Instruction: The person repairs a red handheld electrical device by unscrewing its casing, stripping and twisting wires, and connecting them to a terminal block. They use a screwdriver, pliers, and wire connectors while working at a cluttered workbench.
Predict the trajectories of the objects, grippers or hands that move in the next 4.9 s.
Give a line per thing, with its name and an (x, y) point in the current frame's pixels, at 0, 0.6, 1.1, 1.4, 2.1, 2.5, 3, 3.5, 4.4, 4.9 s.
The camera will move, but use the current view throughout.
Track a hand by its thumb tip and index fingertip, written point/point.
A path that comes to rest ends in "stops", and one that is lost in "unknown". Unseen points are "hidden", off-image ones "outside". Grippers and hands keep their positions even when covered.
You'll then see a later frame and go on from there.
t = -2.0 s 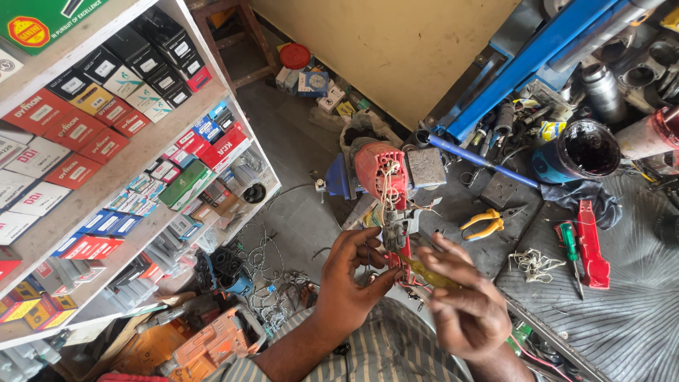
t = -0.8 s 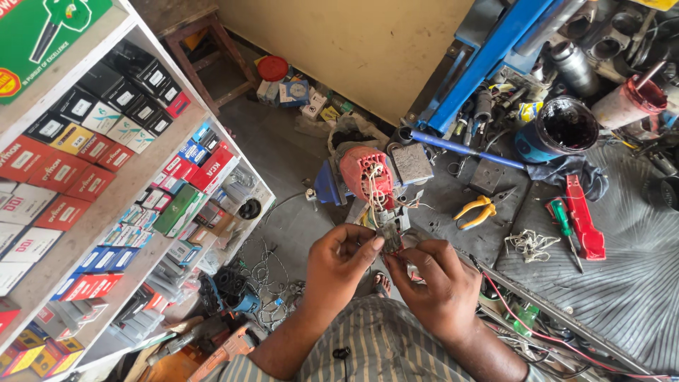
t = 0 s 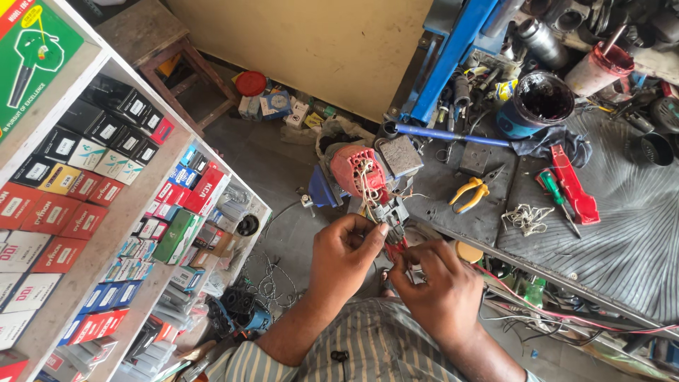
yellow screwdriver: hidden hidden hidden (461, 268) (471, 262) (476, 261) (484, 251) (476, 257) hidden hidden
red and black wire leads: (398, 255) (406, 262) (406, 258) (426, 264) (446, 261) (455, 261) (462, 258) (461, 265) (462, 270) (476, 273)
left hand: (383, 229)/(378, 238) (383, 224)/(377, 238) (389, 220)/(380, 228) (367, 229)/(367, 230) (442, 271)/(431, 259) (453, 267)/(448, 261) (434, 263)/(438, 264) (451, 278)/(452, 281) (425, 274)/(416, 266) (475, 278)/(465, 265)
right hand: (399, 262)/(408, 261) (399, 272)/(414, 266) (410, 277)/(418, 283) (439, 278)/(438, 281) (456, 273)/(452, 268) (459, 272)/(456, 268) (462, 266)/(458, 252) (455, 270)/(450, 272) (473, 263)/(451, 270) (472, 279)/(467, 271)

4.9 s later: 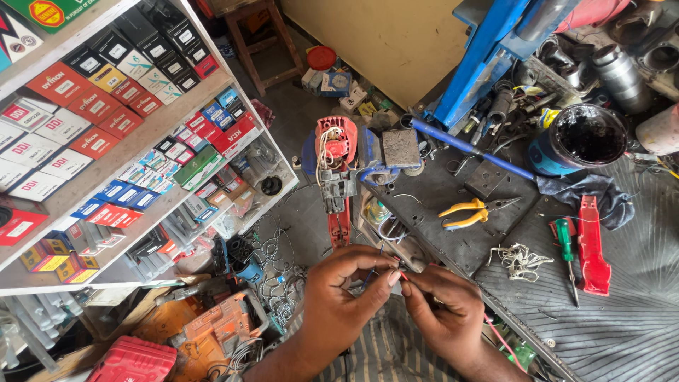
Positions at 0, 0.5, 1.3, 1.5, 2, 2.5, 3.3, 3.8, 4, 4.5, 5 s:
yellow screwdriver: hidden hidden (488, 240) (482, 235) hidden hidden (444, 295) (448, 302) stops
red and black wire leads: (401, 275) (402, 285) (410, 295) (410, 297) (413, 295) (417, 293) (404, 276) (408, 277) (406, 276) (411, 279) (413, 279)
left hand: (394, 277)/(392, 262) (399, 281)/(405, 275) (409, 305)/(407, 300) (411, 303)/(405, 297) (404, 299)/(402, 288) (410, 303)/(406, 294) (397, 273)/(401, 263) (397, 277)/(406, 272) (390, 277)/(400, 272) (396, 282)/(405, 277) (399, 283)/(407, 278)
right hand: (407, 287)/(405, 277) (400, 293)/(395, 286) (431, 297)/(422, 281) (434, 295)/(419, 281) (431, 296)/(422, 293) (432, 298)/(431, 285) (410, 289)/(405, 281) (413, 294)/(415, 289) (411, 294)/(413, 289) (415, 294)/(419, 290) (415, 293)/(420, 289)

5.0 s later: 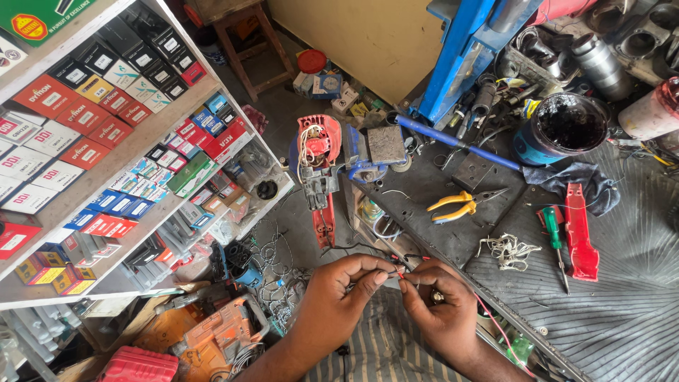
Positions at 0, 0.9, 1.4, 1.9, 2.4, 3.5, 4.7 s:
yellow screwdriver: (437, 297) (414, 265) (396, 240) (406, 277) (383, 308) hidden (455, 274)
red and black wire leads: (399, 272) (364, 287) (321, 307) (315, 317) (344, 307) (365, 313) (365, 315)
left hand: (383, 275)/(392, 271) (355, 283)/(355, 275) (324, 304)/(329, 295) (318, 311)/(313, 302) (344, 292)/(349, 310) (358, 307)/(356, 304) (359, 315)/(356, 310)
right hand: (403, 285)/(407, 281) (368, 296)/(375, 277) (335, 300)/(319, 285) (341, 312)/(325, 298) (358, 308)/(359, 295) (373, 324)/(373, 282) (387, 316)/(366, 297)

